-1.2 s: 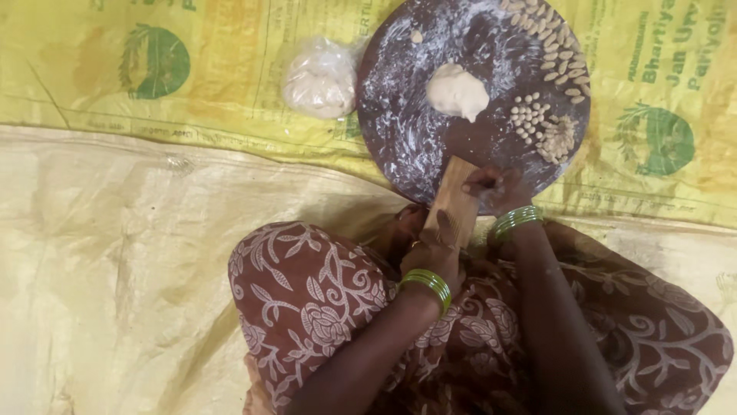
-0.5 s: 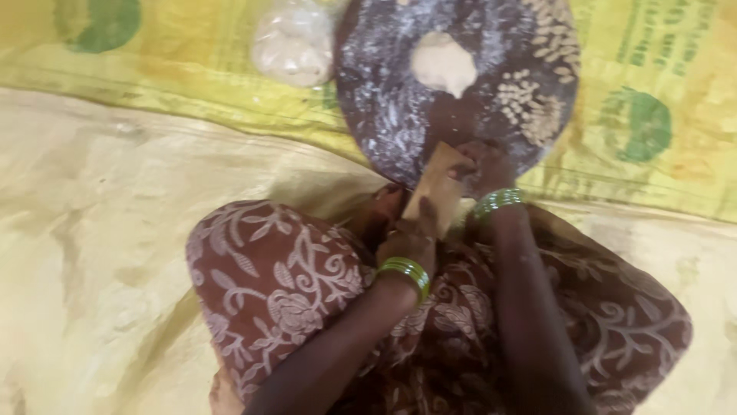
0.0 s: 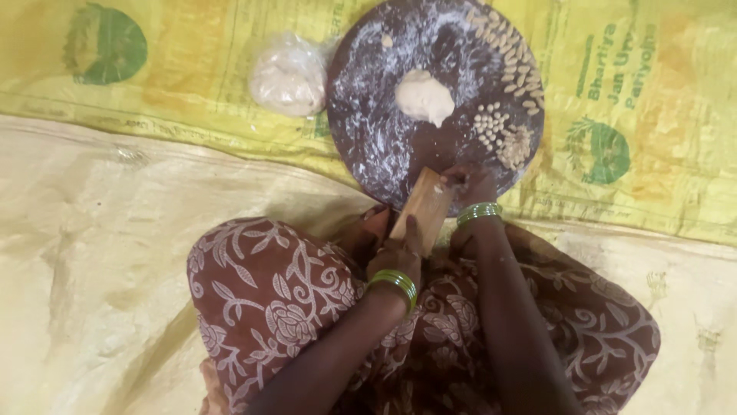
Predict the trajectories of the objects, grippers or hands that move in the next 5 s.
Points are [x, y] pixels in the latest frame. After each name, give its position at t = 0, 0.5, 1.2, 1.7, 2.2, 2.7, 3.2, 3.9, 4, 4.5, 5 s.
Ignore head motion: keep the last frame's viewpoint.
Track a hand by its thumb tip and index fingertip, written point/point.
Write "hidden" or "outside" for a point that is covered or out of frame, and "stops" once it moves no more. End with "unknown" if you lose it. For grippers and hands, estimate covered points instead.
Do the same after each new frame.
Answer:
ridged wooden board: [423, 211] [420, 217] [423, 220] [427, 220] [426, 217] [432, 220] [428, 226] [429, 221] [428, 222] [431, 218] [428, 210]
left hand: [409, 259]/[406, 215] [408, 269]/[404, 220] [409, 278]/[406, 224] [408, 273]/[407, 222] [414, 274]/[407, 220] [418, 272]/[411, 219] [419, 281]/[412, 224] [415, 269]/[412, 223] [415, 270]/[412, 224] [418, 266]/[413, 220] [419, 263]/[409, 213]
right hand: [447, 178]/[446, 173] [429, 190]/[443, 164] [454, 191]/[446, 177] [500, 151]/[493, 146] [501, 147]/[505, 137] [502, 152]/[506, 151] [445, 198]/[446, 193] [443, 198]/[452, 191] [448, 195]/[454, 188] [465, 181]/[462, 174] [454, 179]/[455, 174]

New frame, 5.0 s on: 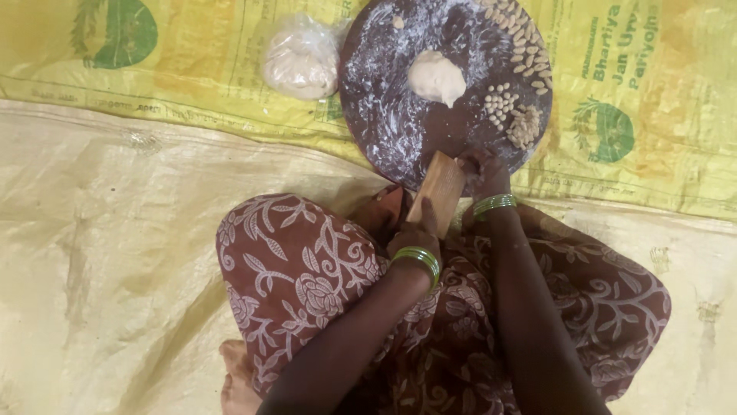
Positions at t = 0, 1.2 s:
right hand: [462, 165]/[463, 160] [525, 130]/[527, 125]

